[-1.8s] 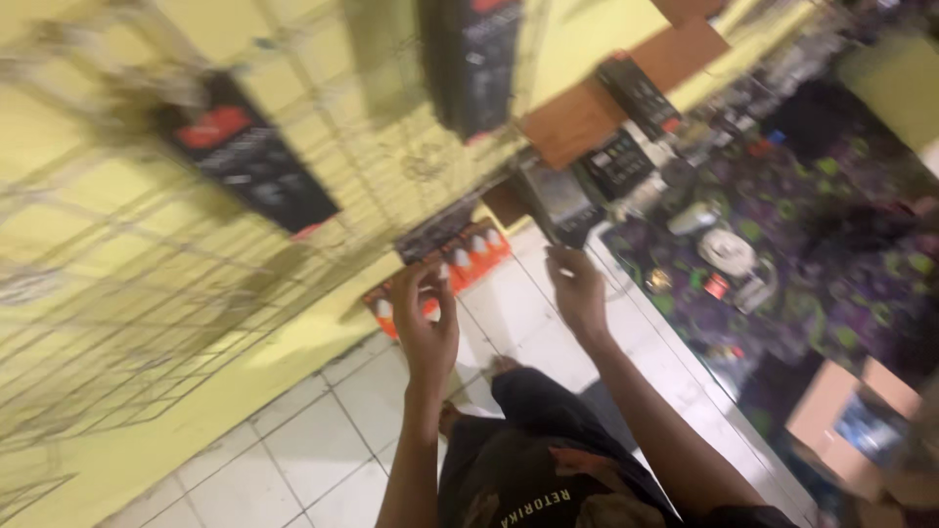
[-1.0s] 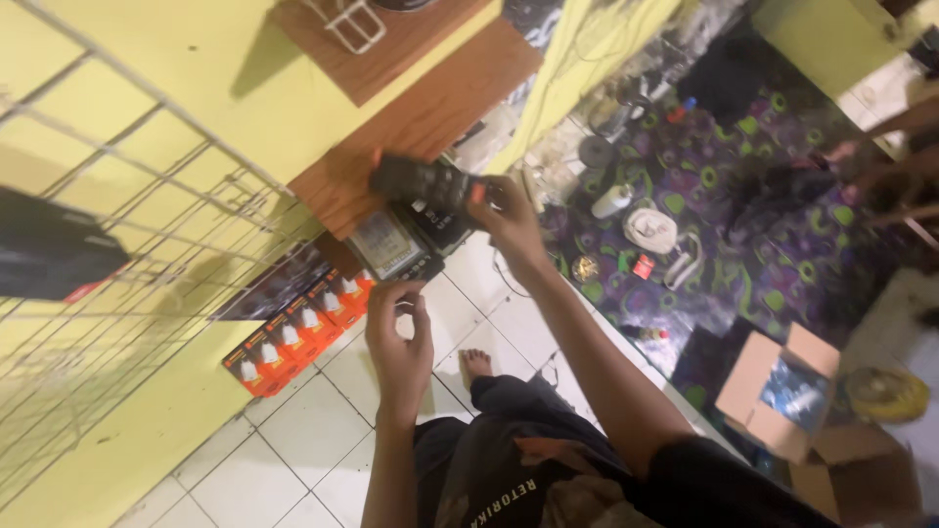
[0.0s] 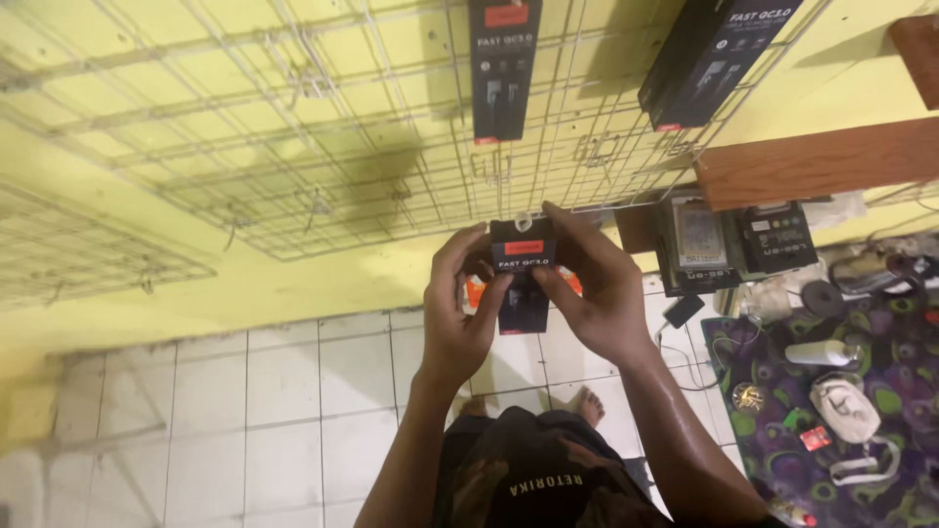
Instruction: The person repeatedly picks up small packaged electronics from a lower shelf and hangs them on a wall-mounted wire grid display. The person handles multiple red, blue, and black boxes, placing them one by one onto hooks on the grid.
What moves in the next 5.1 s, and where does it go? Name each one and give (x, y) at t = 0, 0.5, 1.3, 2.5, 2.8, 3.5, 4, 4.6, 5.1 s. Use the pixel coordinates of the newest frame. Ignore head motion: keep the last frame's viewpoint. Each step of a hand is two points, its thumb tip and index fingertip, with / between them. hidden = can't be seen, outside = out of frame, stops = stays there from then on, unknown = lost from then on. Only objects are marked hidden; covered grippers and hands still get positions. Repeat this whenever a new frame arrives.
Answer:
black Fast QC3.0 cable box: (522, 273) (499, 153) (495, 79) stops
orange 12W charger box: (604, 268) (604, 268) (604, 268) (604, 268) (604, 263) (604, 266) (601, 420) (506, 476) (361, 220)
left hand: (505, 280)/(479, 232) (473, 132)/(453, 56) (507, 215)/(480, 180) (587, 307)/(573, 281) (599, 292)/(584, 264) (597, 290)/(592, 265) (588, 441)/(582, 386) (488, 510)/(419, 421) (348, 270)/(288, 194)
right hand: (540, 278)/(549, 211) (529, 127)/(549, 62) (570, 220)/(585, 204) (585, 304)/(597, 297) (592, 281)/(592, 277) (616, 280)/(623, 279) (594, 428)/(622, 374) (532, 500)/(556, 416) (402, 262)/(399, 176)

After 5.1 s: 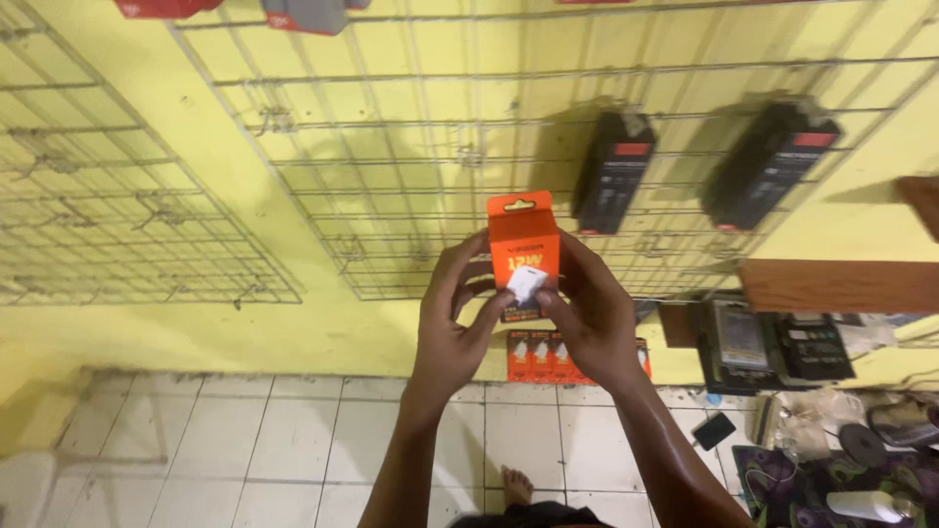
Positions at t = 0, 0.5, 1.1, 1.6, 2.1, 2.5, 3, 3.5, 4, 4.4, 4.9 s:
orange 12W charger box: (524, 258) (456, 201) (463, 189) stops
orange 12W charger box: (601, 363) (601, 363) (601, 363) (601, 363) (603, 356) (615, 362) (613, 459) (466, 411) (447, 260) (456, 203) (450, 206)
left hand: (510, 292)/(487, 229) (440, 222)/(427, 176) (457, 279)/(440, 251) (589, 394)/(586, 377) (607, 383)/(603, 355) (606, 384)/(598, 360) (579, 493)/(582, 474) (448, 459)/(434, 395) (426, 300)/(405, 239) (440, 232)/(425, 184) (456, 325)/(445, 289)
right hand: (542, 295)/(555, 232) (464, 230)/(479, 184) (511, 323)/(524, 298) (621, 419)/(619, 412) (609, 367)/(601, 375) (624, 372)/(617, 378) (635, 453)/(643, 423) (467, 432)/(488, 367) (450, 276)/(465, 222) (460, 217)/(475, 169) (491, 337)/(501, 307)

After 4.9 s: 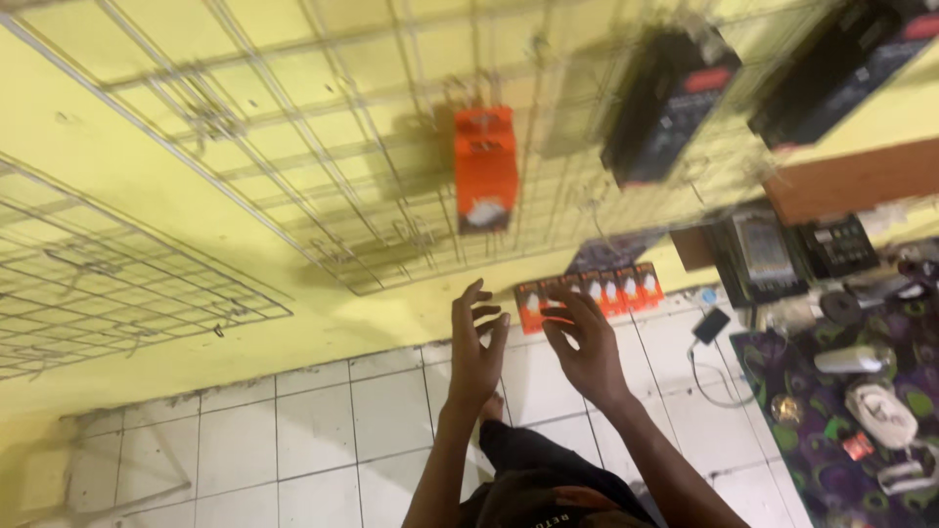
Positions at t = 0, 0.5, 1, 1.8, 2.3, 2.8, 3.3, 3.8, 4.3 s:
orange 12W charger box: (593, 295) (593, 295) (593, 295) (654, 366) (692, 423) (484, 375) (257, 270) (246, 201) (260, 178)
left hand: (506, 319)/(483, 281) (588, 406)/(576, 378) (611, 344)/(599, 317) (615, 373)/(607, 357) (685, 466)/(656, 417) (509, 435)/(440, 370) (261, 340)/(171, 268) (243, 257)/(168, 183) (256, 233)/(187, 165)
right hand: (547, 323)/(550, 288) (651, 411)/(651, 392) (607, 333)/(600, 335) (694, 375)/(685, 375) (728, 377)/(698, 365) (517, 426)/(508, 360) (268, 321)/(254, 245) (248, 249)/(232, 176) (269, 218)/(262, 155)

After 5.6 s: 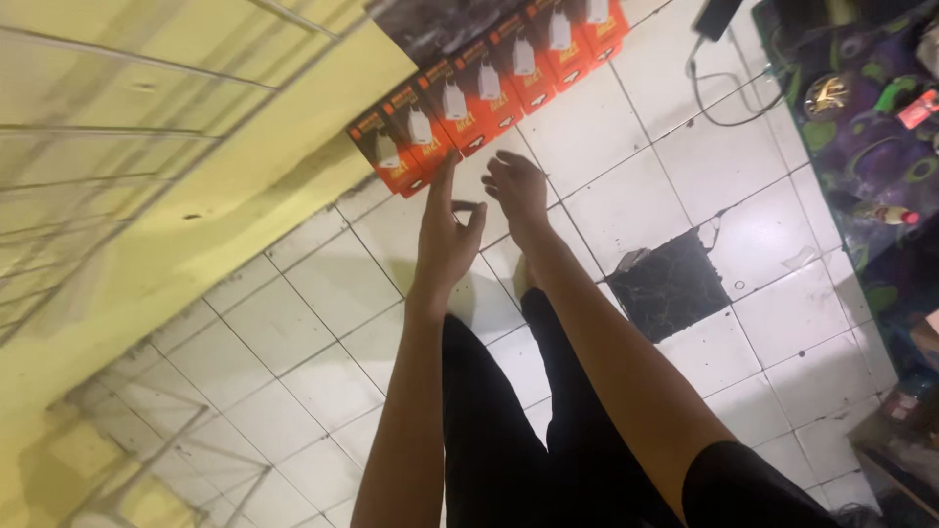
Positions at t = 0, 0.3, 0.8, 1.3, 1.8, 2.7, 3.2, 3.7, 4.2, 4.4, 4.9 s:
orange 12W charger box: (456, 106) (456, 106) (513, 190) outside outside hidden hidden hidden hidden hidden hidden
orange 12W charger box: (421, 131) (421, 131) (421, 131) (421, 131) (421, 131) (421, 131) (421, 131) (421, 131) (421, 131) (409, 123) (482, 320)
left hand: (483, 207)/(451, 151) (481, 198)/(454, 136) (433, 251)/(424, 198) outside outside unknown
right hand: (494, 167)/(494, 158) (481, 141)/(476, 145) (583, 200)/(576, 204) outside/(355, 523) outside unknown

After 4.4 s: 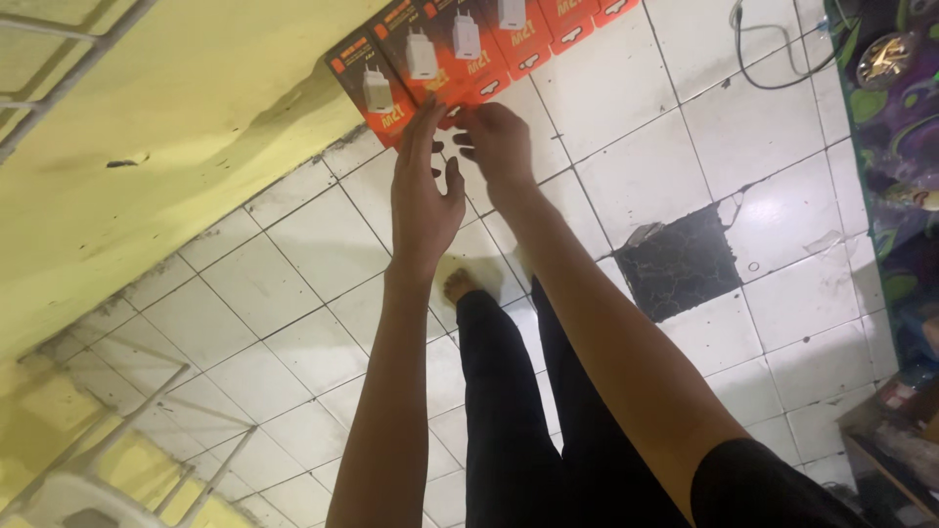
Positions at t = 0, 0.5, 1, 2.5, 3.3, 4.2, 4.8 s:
orange 12W charger box: (424, 65) (526, 319) outside outside outside stops
orange 12W charger box: (377, 91) (377, 91) (377, 91) (377, 91) (377, 91) (371, 79) (342, 306)
left hand: (454, 163)/(436, 98) (416, 340)/(396, 253) unknown
right hand: (466, 112)/(462, 118) (631, 284)/(612, 285) unknown

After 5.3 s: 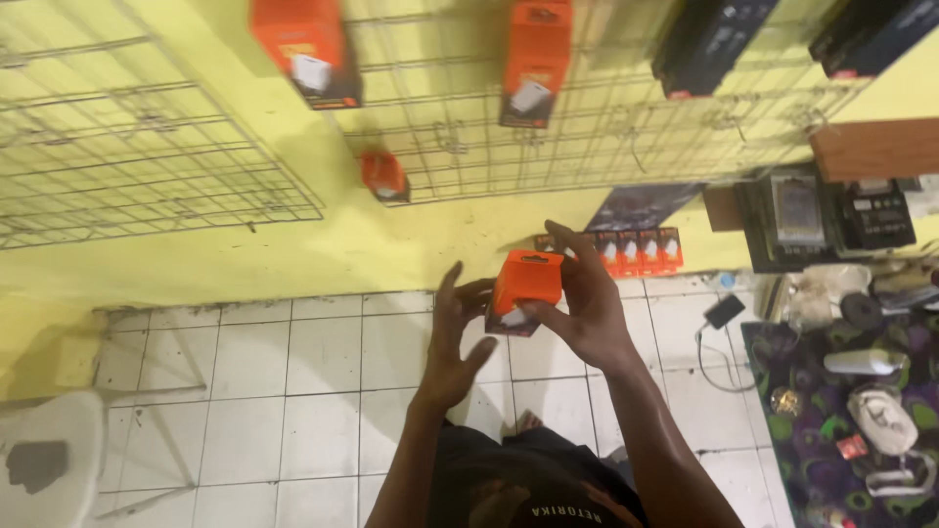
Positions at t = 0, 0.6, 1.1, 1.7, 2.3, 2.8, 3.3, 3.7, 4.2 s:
orange 12W charger box: (524, 292) (376, 282) (359, 241) (377, 190) (374, 203) stops
orange 12W charger box: (546, 259) (546, 259) (546, 259) (546, 259) (546, 259) (546, 259) (547, 267) (539, 329) (505, 295)
left hand: (497, 336)/(457, 265) (390, 319)/(355, 245) (365, 274)/(337, 212) (383, 218)/(352, 183) (452, 339)/(445, 326) (533, 293)/(521, 271) (554, 279)/(543, 258) (525, 321)/(503, 285) (508, 332)/(478, 265)
right hand: (522, 306)/(548, 225) (377, 294)/(392, 234) (363, 257)/(378, 208) (378, 206)/(389, 179) (517, 342)/(524, 340) (548, 303)/(550, 305) (549, 281)/(538, 282) (558, 338)/(556, 330) (503, 303)/(520, 252)

